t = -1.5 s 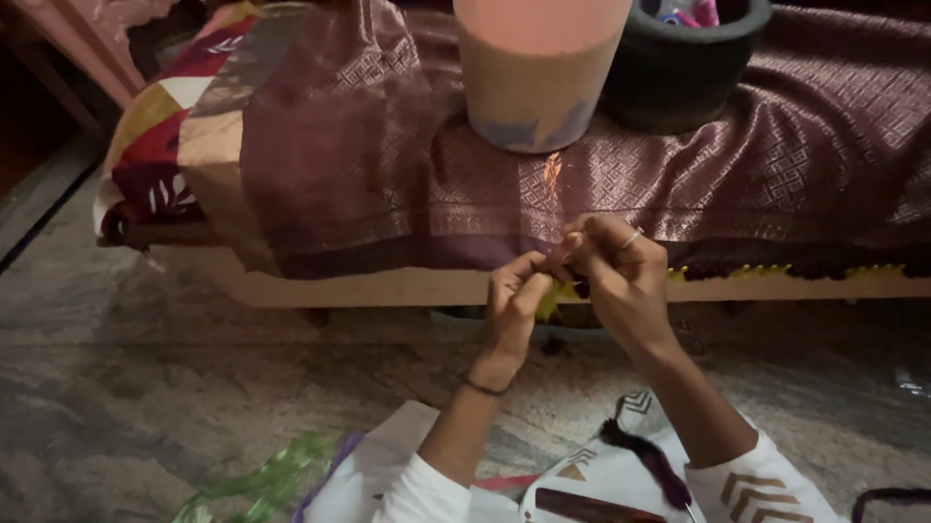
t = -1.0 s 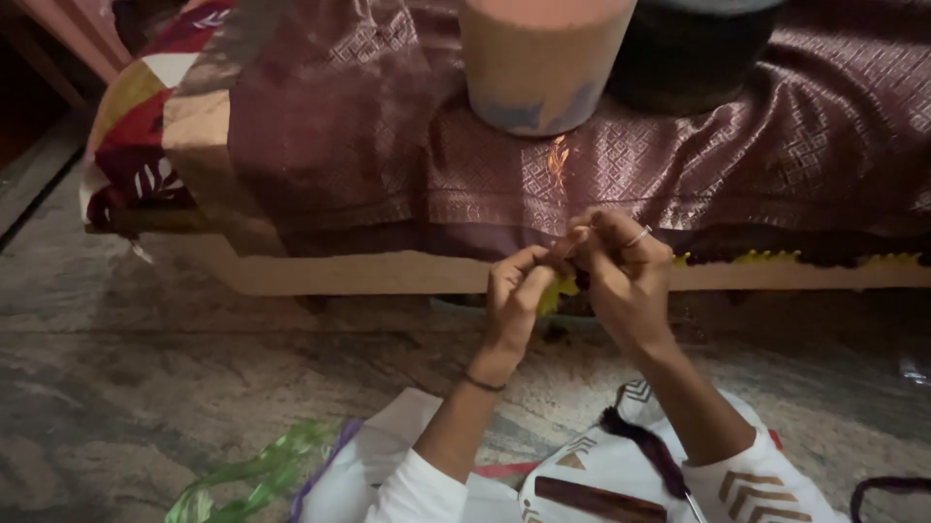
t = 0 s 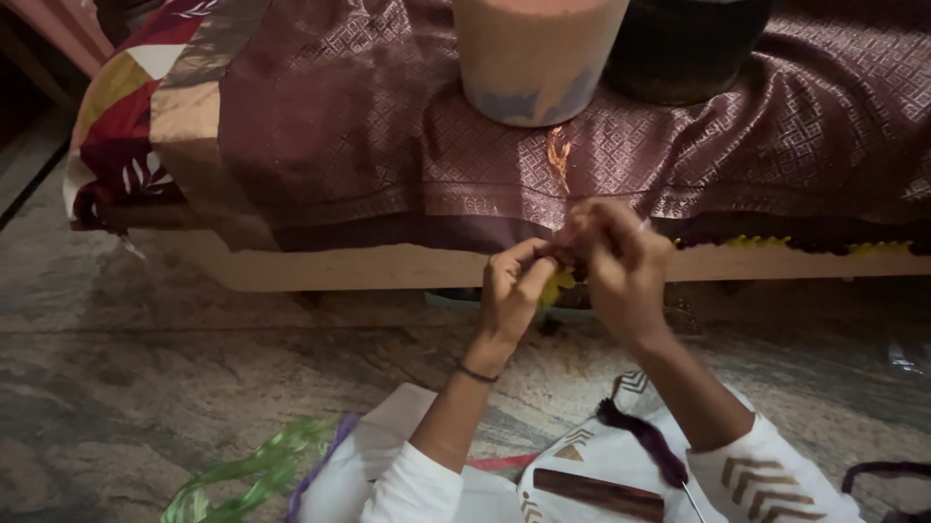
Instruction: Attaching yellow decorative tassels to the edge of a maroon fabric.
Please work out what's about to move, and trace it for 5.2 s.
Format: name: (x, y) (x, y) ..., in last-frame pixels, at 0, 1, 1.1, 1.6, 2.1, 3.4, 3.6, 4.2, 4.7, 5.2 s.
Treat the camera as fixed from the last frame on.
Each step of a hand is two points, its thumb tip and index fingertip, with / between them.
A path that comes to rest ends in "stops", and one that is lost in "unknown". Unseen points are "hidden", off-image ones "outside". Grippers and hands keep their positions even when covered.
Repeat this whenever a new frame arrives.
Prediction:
yellow silk thread tassel: (553, 289) (573, 258) (571, 257) (557, 282) (552, 271) stops
yellow silk thread bundle: hidden hidden hidden (721, 410) (721, 410) (724, 384) (707, 407) (673, 401) (626, 390) (603, 371)
steel needle: hidden (605, 231) (606, 234) (587, 272) hidden (700, 501) stops
steel needle: hidden hidden hidden (730, 442) (730, 442) hidden hidden (665, 368) (631, 360) (633, 351)
left hand: (548, 260)/(568, 260) (554, 272)/(563, 251) (551, 270)/(555, 237) (539, 281)/(524, 273) (521, 288)/(507, 266) (641, 409)/(644, 404) (656, 403)/(656, 384) (655, 385)/(652, 375) (604, 375)/(600, 374) (571, 356)/(570, 360)
right hand: (587, 217)/(572, 219) (617, 212)/(606, 203) (617, 216)/(609, 205) (602, 259)/(594, 255) (591, 356)/(585, 354) (720, 432)/(709, 413) (721, 390)/(717, 389) (673, 352)/(671, 347) (654, 334)/(644, 345) (650, 333)/(638, 337)

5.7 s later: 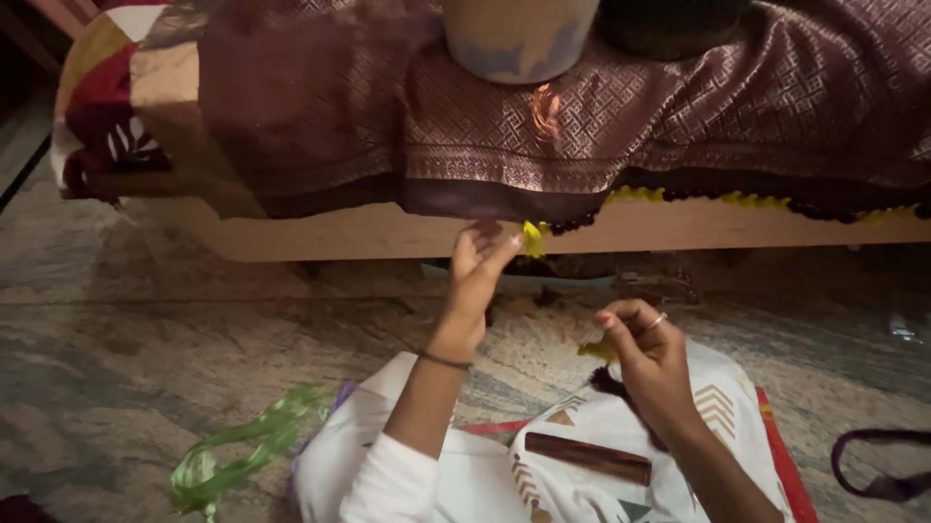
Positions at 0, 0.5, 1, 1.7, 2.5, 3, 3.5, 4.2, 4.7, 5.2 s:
yellow silk thread tassel: (532, 240) (518, 247) (521, 241) (519, 240) hidden hidden hidden hidden hidden (542, 261)
yellow silk thread bundle: (596, 350) (583, 348) hidden hidden hidden (533, 260) (547, 230) (546, 243) (542, 239) (546, 263)
steel needle: hidden hidden hidden hidden hidden hidden hidden (587, 173) (569, 225) hidden
left hand: (516, 241)/(497, 225) (518, 229)/(516, 236) (529, 243)/(523, 241) (525, 243)/(525, 240) (524, 244)/(526, 237) (529, 237)/(543, 226) (543, 230)/(553, 219) (550, 226)/(557, 215) (538, 249)/(550, 243) (529, 251)/(533, 238)
right hand: (607, 319)/(599, 320) (578, 310)/(575, 301) (555, 250)/(542, 238) (549, 246)/(540, 238) (527, 230)/(529, 214) (536, 226)/(530, 212) (575, 165)/(566, 175) (595, 172)/(593, 169) (587, 209)/(581, 208) (570, 300)/(566, 300)

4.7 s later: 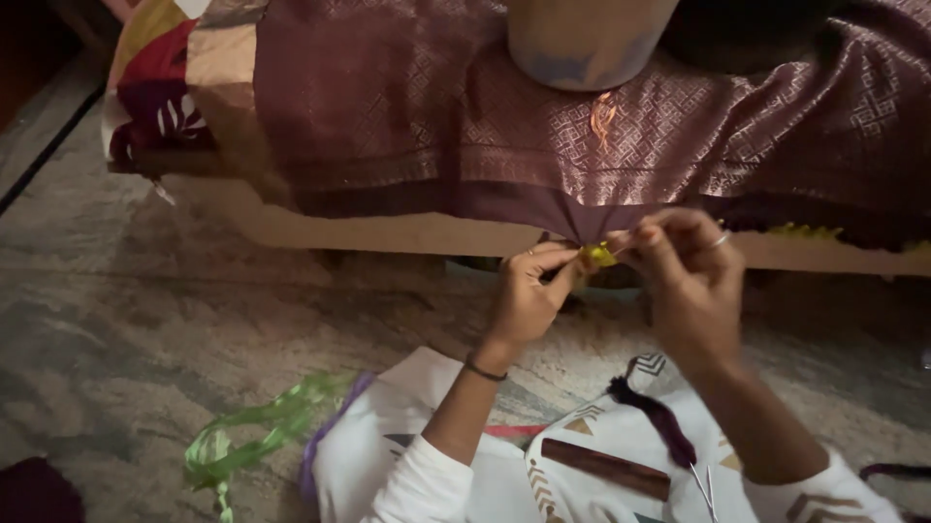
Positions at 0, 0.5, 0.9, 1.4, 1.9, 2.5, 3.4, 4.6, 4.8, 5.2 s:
yellow silk thread tassel: hidden (587, 278) (576, 272) (577, 275) (578, 268) (582, 266) (568, 269) (563, 275) (559, 277) (567, 279)
yellow silk thread bundle: (596, 257) (593, 280) (580, 273) (581, 278) (579, 271) (582, 271) (571, 271) (564, 277) (562, 278) (570, 280)
brown comb: (605, 469) (605, 469) (605, 469) (605, 469) (605, 469) (605, 469) (650, 304) (645, 288) (649, 293) (658, 310)
left hand: (584, 265)/(597, 259) (572, 266)/(577, 252) (567, 264)/(572, 252) (566, 271)/(570, 254) (582, 251)/(586, 265) (569, 258)/(576, 254) (567, 242)/(576, 249) (571, 251)/(573, 262) (569, 249)/(571, 263) (567, 249)/(579, 261)
right hand: (647, 231)/(640, 228) (612, 319)/(607, 319) (579, 440)/(567, 435) (572, 241)/(571, 246) (575, 284)/(560, 282) (587, 264)/(571, 262) (652, 329)/(631, 295) (634, 278)/(617, 263) (634, 283)/(610, 271) (630, 310)/(603, 291)

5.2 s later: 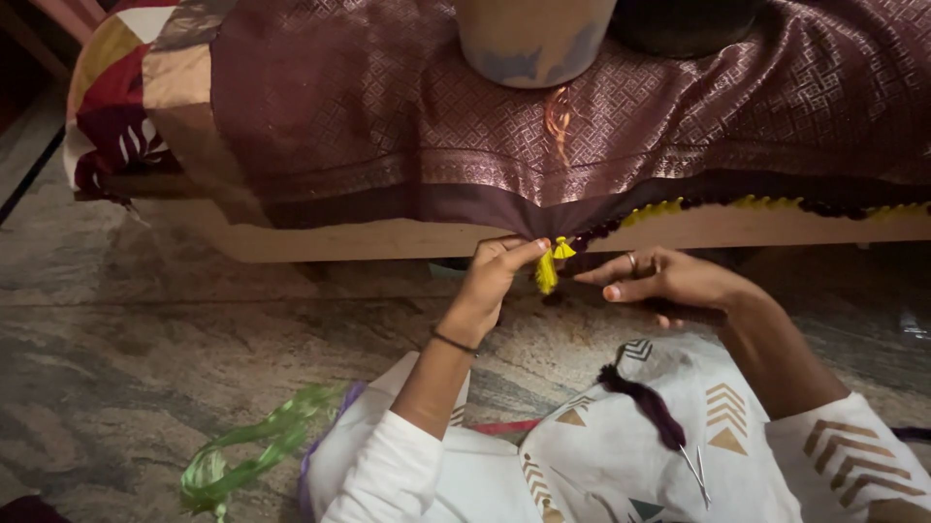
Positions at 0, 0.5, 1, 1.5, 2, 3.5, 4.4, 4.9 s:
yellow silk thread tassel: (544, 272) (543, 263) (547, 264) (541, 270) (542, 258) (533, 258) stops
yellow silk thread bundle: (547, 273) (545, 266) (548, 267) (541, 272) (542, 260) (533, 261) stops
brown comb: (611, 296) (590, 450) stops
left hand: (541, 242)/(554, 254) (544, 266)/(558, 268) (536, 276)/(532, 253) (548, 249)/(553, 267) (529, 262)/(528, 245) (531, 247)/(528, 252) stops
right hand: (607, 297)/(581, 281) (604, 361)/(589, 366) (553, 252)/(549, 261) (545, 273)/(534, 274) (544, 248)/(533, 260) (603, 108)/(601, 97) unknown

